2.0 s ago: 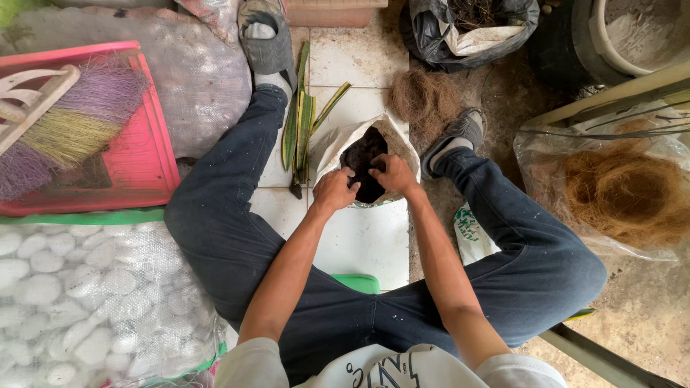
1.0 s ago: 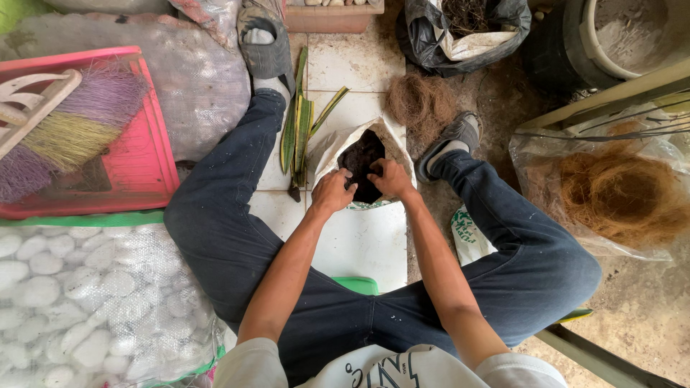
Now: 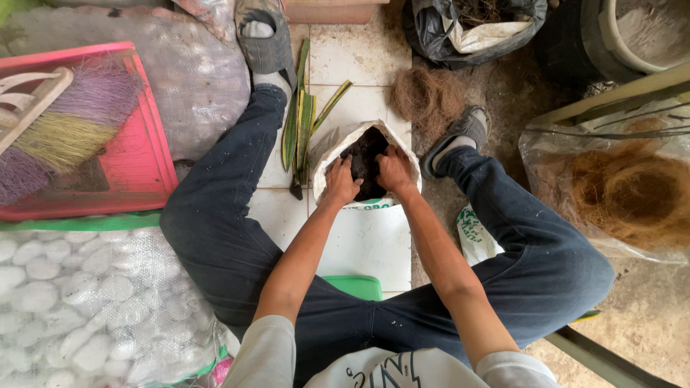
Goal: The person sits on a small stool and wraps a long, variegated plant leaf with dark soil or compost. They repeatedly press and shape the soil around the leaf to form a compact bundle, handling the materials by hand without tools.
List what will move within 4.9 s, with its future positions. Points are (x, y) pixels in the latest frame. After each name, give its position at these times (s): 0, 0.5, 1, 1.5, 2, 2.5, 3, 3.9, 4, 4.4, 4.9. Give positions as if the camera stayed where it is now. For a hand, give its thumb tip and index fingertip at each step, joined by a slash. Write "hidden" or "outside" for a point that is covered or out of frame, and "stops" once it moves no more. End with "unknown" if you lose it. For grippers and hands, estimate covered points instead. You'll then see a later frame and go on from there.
left hand: (364, 180)/(350, 151) (376, 157)/(369, 158) (371, 178)/(360, 164) (365, 156)/(363, 153) (373, 173)/(356, 156) (372, 161)/(353, 151) (371, 173)/(350, 153) (360, 150)/(356, 147) (355, 145)/(357, 149) (363, 156)/(363, 153) (353, 150)/(366, 145)
right hand: (378, 178)/(376, 159) (377, 144)/(372, 145) (373, 153)/(371, 156) (372, 165)/(369, 152) (369, 156)/(371, 151) (370, 153)/(372, 144) (371, 154)/(374, 149) (370, 157)/(369, 146) (372, 154)/(369, 146) (364, 171)/(373, 151) (369, 161)/(368, 150)

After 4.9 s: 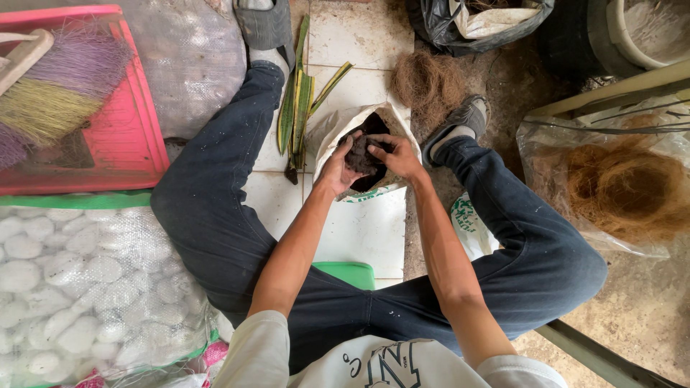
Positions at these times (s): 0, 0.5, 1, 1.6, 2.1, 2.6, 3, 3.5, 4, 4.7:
dark soil clump: (363, 155) (363, 157) (363, 159) (357, 159) (353, 156) (356, 159) (356, 155) (353, 153) (355, 157) (357, 174)
left hand: (350, 135)/(363, 131) (359, 143)/(362, 137) (351, 138)/(368, 137) (343, 138)/(367, 139) (331, 140)/(357, 135) (347, 136)/(363, 135) (342, 133)/(365, 130) (344, 134)/(362, 129) (346, 135)/(359, 133) (357, 145)/(374, 149)
right hand: (366, 148)/(366, 136) (372, 160)/(369, 140) (374, 160)/(370, 142) (374, 162)/(370, 145) (382, 153)/(381, 140) (355, 165)/(352, 153) (371, 145)/(365, 134) (355, 167)/(350, 158) (350, 167)/(348, 157) (293, 127)/(292, 117)

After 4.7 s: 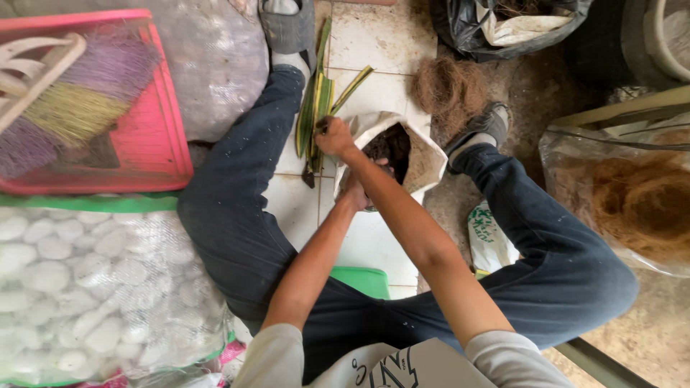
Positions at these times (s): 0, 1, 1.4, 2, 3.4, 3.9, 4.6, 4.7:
variegated snake plant leaf: (323, 112) (424, 119) (410, 116) (373, 118) (371, 113) (368, 113) (388, 119) (389, 120)
dark soil clump: (373, 178) (382, 168) (380, 167) (379, 171) (368, 158) (367, 159) (375, 166) (375, 166)
left hand: (375, 149)/(391, 153) (368, 142)/(392, 144) (375, 144)/(390, 152) (382, 149)/(385, 148) (382, 149)/(370, 139) (385, 152)/(369, 143) (386, 176)/(383, 163) (388, 172)/(385, 161)
right hand: (311, 129)/(311, 120) (397, 145)/(397, 144) (400, 145)/(394, 143) (381, 153)/(384, 152) (384, 161)/(390, 155) (378, 172)/(380, 163) (391, 146)/(374, 155) (391, 144)/(374, 153)

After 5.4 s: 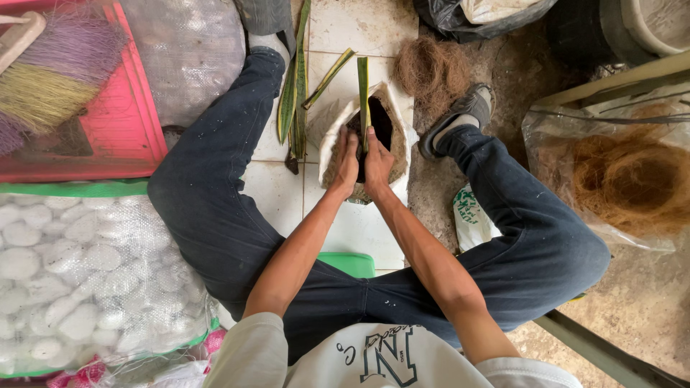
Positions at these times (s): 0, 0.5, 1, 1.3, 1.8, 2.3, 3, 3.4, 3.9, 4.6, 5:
variegated snake plant leaf: (364, 100) (382, 86) (372, 95) (384, 99) (372, 86) (389, 91) (377, 93) (376, 89) (345, 76) (364, 85) (365, 87)
left hand: (351, 133)/(344, 121) (349, 128)/(349, 118) (358, 130)/(364, 147) (359, 130)/(364, 147) (353, 125)/(367, 120) (360, 125)/(365, 140) (359, 134)/(366, 136) (351, 123)/(360, 125) (353, 121)/(361, 121) (363, 129)/(368, 133) (355, 132)/(367, 128)
right hand: (372, 125)/(357, 138) (383, 117)/(364, 136) (371, 138)/(372, 120) (375, 139)/(367, 122) (361, 136)/(363, 113) (361, 136)/(366, 118) (375, 152)/(379, 124) (377, 134)/(382, 133) (370, 146)/(376, 133) (364, 142)/(384, 142) (350, 148)/(379, 141)

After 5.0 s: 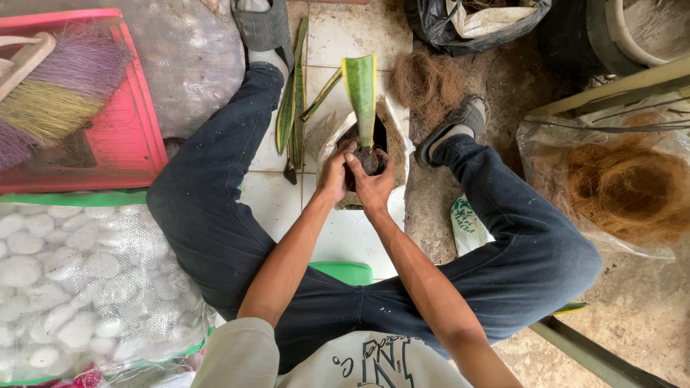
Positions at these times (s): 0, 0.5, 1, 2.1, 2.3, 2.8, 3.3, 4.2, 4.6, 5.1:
variegated snake plant leaf: (362, 99) (342, 108) (337, 107) (362, 102) (385, 90) (375, 106) (332, 96) (361, 87) (355, 91) (351, 88)
dark soil clump: (365, 163) (360, 168) (361, 166) (372, 166) (381, 160) (372, 168) (370, 158) (368, 158) (369, 160) (364, 154)
left hand: (352, 143)/(364, 139) (366, 148)/(368, 153) (368, 149)/(367, 153) (365, 139)/(371, 166) (374, 135)/(375, 126) (385, 153)/(386, 152) (369, 141)/(371, 143) (375, 148)/(379, 139) (373, 149)/(373, 146) (350, 134)/(367, 140)
right hand: (348, 158)/(376, 152) (371, 160)/(380, 150) (381, 152)/(377, 145) (388, 144)/(378, 153) (395, 134)/(386, 140) (399, 146)/(381, 136) (401, 143)/(379, 132) (395, 140)/(389, 131) (394, 146)/(389, 139) (378, 142)/(375, 140)

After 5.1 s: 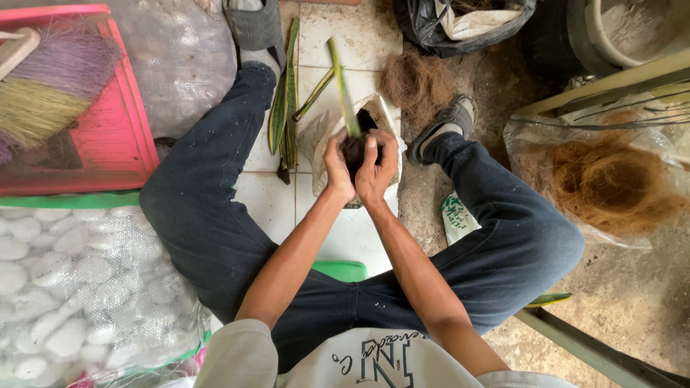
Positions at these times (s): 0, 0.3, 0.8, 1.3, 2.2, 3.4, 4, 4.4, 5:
variegated snake plant leaf: (343, 87) (348, 80) (355, 85) (340, 85) (351, 65) (361, 64) (334, 73) (337, 70) (338, 67)
dark soil clump: (357, 153) (365, 156) (375, 152) (366, 155) (369, 150) (370, 157) (366, 161) (376, 153) (367, 157)
left hand: (342, 133)/(359, 139) (357, 129)/(370, 140) (360, 135)/(380, 131) (367, 140)/(370, 137) (358, 129)/(375, 129) (370, 135)/(380, 135) (362, 131)/(372, 141) (366, 136)/(384, 124) (371, 142)/(370, 137)
right hand: (371, 141)/(367, 139) (369, 141)/(370, 139) (398, 128)/(388, 141) (390, 139)/(378, 133) (375, 150)/(385, 129) (385, 156)/(379, 142) (387, 155)/(366, 131) (415, 141)/(393, 117) (396, 141)/(379, 133)

